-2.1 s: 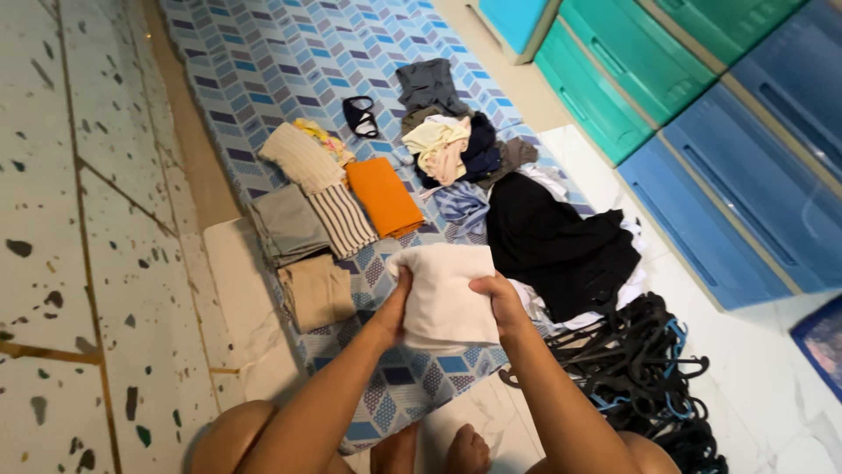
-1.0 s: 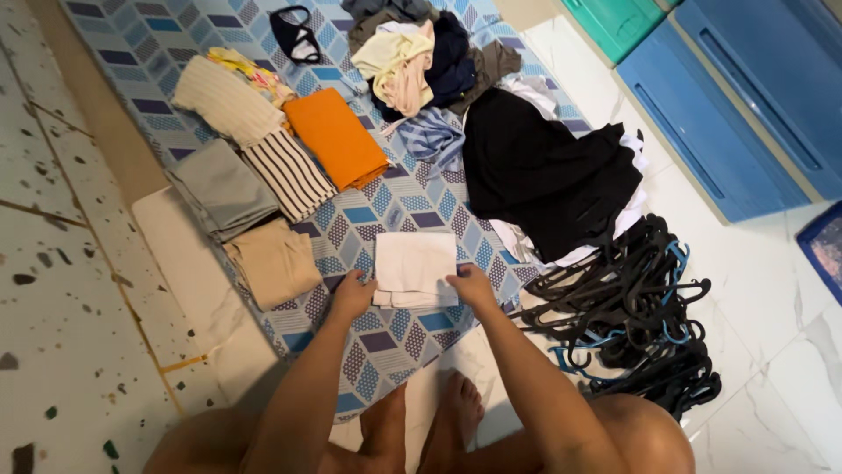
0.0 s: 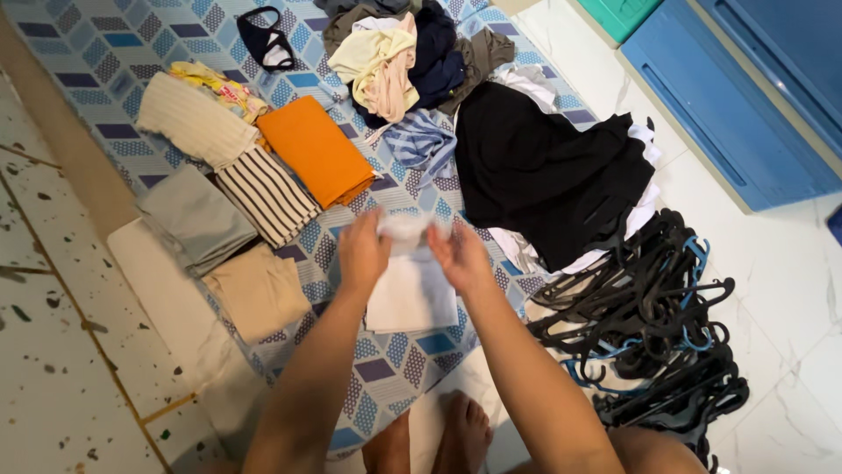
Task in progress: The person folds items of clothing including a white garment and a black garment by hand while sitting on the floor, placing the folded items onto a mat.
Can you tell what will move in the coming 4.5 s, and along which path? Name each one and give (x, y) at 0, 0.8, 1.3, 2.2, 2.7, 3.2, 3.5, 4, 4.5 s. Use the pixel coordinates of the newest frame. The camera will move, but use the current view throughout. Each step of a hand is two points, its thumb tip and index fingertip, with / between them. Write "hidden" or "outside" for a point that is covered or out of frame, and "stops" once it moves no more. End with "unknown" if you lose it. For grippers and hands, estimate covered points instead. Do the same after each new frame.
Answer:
white garment: (412, 274) (410, 257) (407, 264) (410, 262) (422, 286) (415, 286) (410, 286) (409, 283) (410, 301)
left hand: (384, 235)/(378, 209) (382, 305)/(372, 312) (385, 308)/(379, 304) (393, 322)/(384, 310) (388, 338)/(378, 339) (392, 234)/(375, 230) (382, 228)/(372, 226) (382, 230)/(373, 218) (378, 289)/(385, 284)
right hand: (451, 228)/(440, 229) (457, 294)/(463, 296) (423, 322)/(432, 298) (451, 321)/(453, 301) (457, 343)/(457, 333) (449, 246)/(456, 237) (438, 230)/(444, 225) (435, 237)/(439, 232) (453, 279)/(448, 276)

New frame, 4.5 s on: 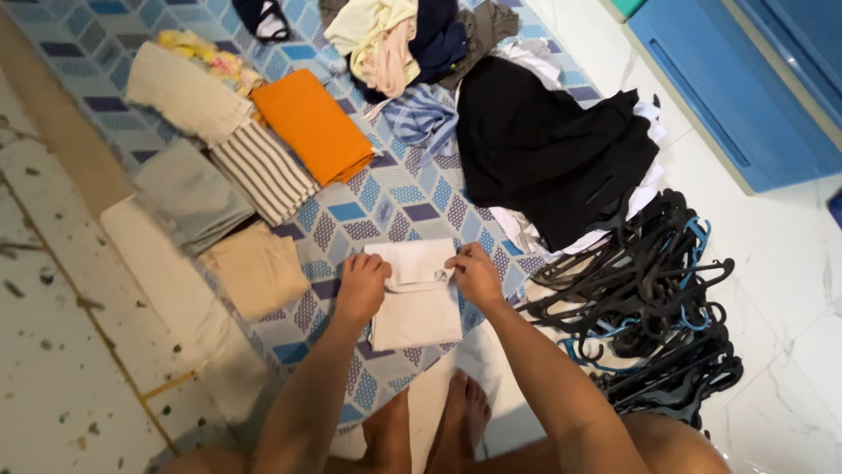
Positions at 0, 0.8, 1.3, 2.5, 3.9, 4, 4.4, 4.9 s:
white garment: (414, 292) (416, 297) (411, 327) (239, 169) (259, 232) stops
black garment: (553, 150) (553, 150) (553, 150) (553, 150) (538, 163) (558, 161) (666, 232) (576, 348)
black plastic hanger: hidden hidden hidden hidden hidden hidden (706, 275) (749, 384)
left hand: (380, 279)/(388, 274) (370, 284)/(375, 272) (397, 318)/(369, 292) (290, 192)/(291, 188) (446, 267)/(446, 257) (466, 258)/(465, 239) (643, 266)/(633, 185) (457, 285)/(480, 258)
right hand: (457, 269)/(451, 266) (459, 278)/(455, 265) (436, 308)/(454, 274) (436, 279)/(433, 278) (615, 208)/(622, 210) (661, 174)/(669, 173) (742, 315)/(734, 291) outside

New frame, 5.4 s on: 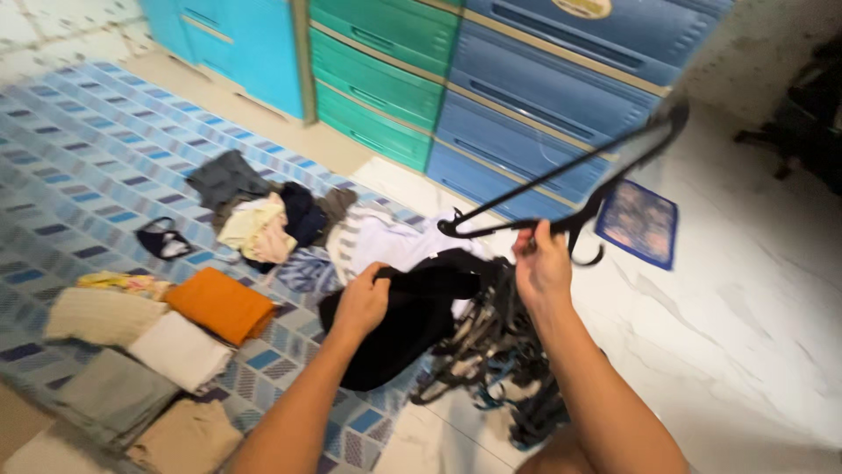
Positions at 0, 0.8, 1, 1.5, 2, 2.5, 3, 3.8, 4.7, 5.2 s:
black garment: (392, 320) (374, 319) (378, 325) (424, 293) (364, 324) (350, 343) (342, 373) (332, 323) (292, 316) (365, 286)
black plastic hanger: (568, 198) (535, 291) hidden hidden hidden hidden hidden hidden hidden hidden
left hand: (379, 275)/(384, 270) (366, 284)/(373, 264) (394, 297)/(394, 288) (385, 306)/(382, 287) (330, 305)/(311, 305) (364, 311)/(374, 302) (347, 300)/(358, 286) (280, 288)/(304, 271) (229, 275)/(253, 247) (214, 272)/(220, 281)
right hand: (537, 228)/(530, 238) (528, 293)/(528, 307) (463, 298)/(461, 283) (479, 212)/(466, 205) (472, 244)/(465, 236) (387, 291)/(392, 229) (369, 328)/(345, 258) (413, 252)/(418, 277) (359, 310)/(335, 330) (504, 212)/(488, 211)

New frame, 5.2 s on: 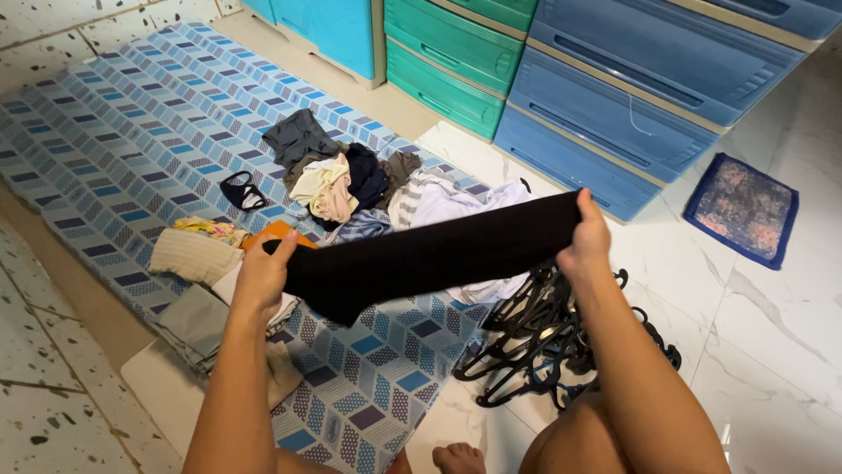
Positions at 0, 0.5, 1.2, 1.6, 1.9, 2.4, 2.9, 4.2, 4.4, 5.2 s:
black garment: (428, 257) (411, 264) (414, 282) (407, 264) (393, 209) (402, 312) (395, 301) (388, 217) (381, 276) (385, 311)
left hand: (289, 230)/(293, 239) (281, 243)/(269, 240) (278, 212)/(268, 215) (257, 202)/(259, 181) (240, 227)/(235, 203) (312, 373)/(307, 364) (281, 317)/(281, 307) (235, 244)/(228, 250) (278, 357)/(277, 355) (285, 384)/(283, 377)
right hand: (585, 191)/(566, 189) (545, 219)/(541, 214) (559, 201)/(543, 204) (549, 174)/(540, 174) (566, 201)/(560, 194) (503, 343)/(497, 338) (515, 289)/(525, 293) (533, 199)/(536, 199) (511, 292)/(502, 288) (505, 318)/(502, 315)

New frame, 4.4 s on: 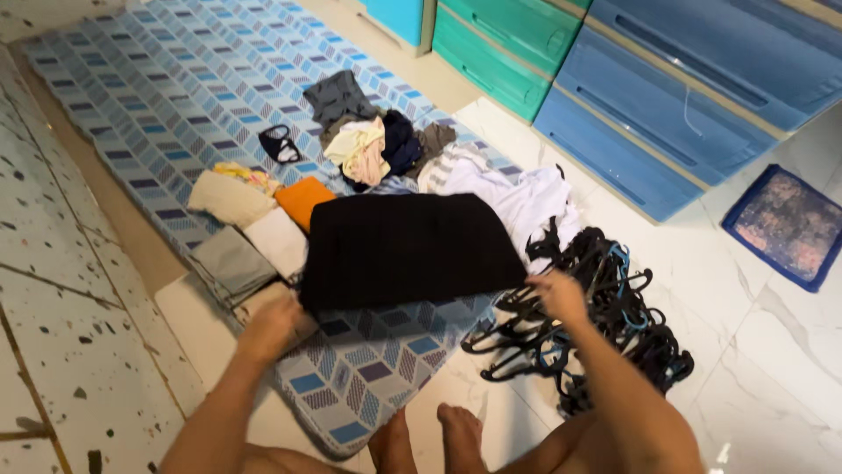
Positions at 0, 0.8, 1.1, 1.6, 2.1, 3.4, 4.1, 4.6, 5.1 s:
black garment: (408, 250) (407, 284) (408, 287) (431, 251) (462, 322) (398, 153) (403, 275) (410, 147) (423, 286)
left hand: (300, 314)/(299, 312) (303, 340)/(301, 334) (307, 332)/(304, 327) (186, 273)/(172, 272) (472, 223)/(469, 213) (265, 181)/(262, 173) (292, 208)/(288, 208) (256, 173)/(250, 169) (336, 328)/(337, 321)
right hand: (537, 284)/(528, 278) (525, 309)/(522, 305) (539, 288)/(536, 283) (740, 228)/(724, 217) (486, 207)/(472, 204) (597, 191)/(590, 184) (554, 199)/(550, 197) (607, 149)/(597, 147) (542, 299)/(540, 298)

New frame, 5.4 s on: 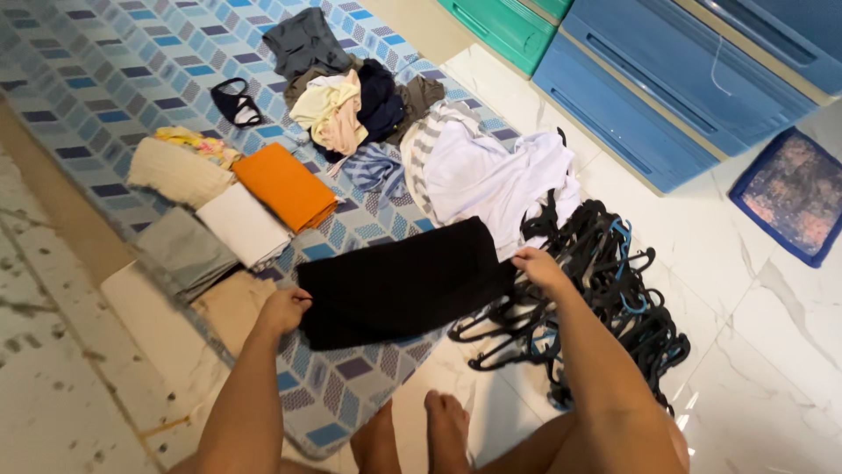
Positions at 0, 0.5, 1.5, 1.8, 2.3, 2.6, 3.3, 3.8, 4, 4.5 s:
black garment: (401, 284) (400, 270) (399, 260) (390, 224) (401, 271) (401, 270) (398, 263) (376, 268) stops
left hand: (311, 302)/(310, 298) (294, 262)/(290, 260) (296, 260)/(293, 255) (278, 244)/(277, 233) (294, 321)/(299, 315) (315, 280)/(293, 280) (314, 267)/(308, 272) (315, 270)/(308, 272) (315, 271)/(310, 271) (307, 260)/(312, 265)
right hand: (512, 260)/(511, 262) (493, 217)/(498, 217) (493, 205)/(494, 201) (502, 212)/(500, 201) (522, 283)/(510, 276) (496, 252)/(508, 250) (483, 241)/(487, 239) (406, 270)/(410, 265) (406, 265)/(411, 256) (381, 270)/(392, 238)

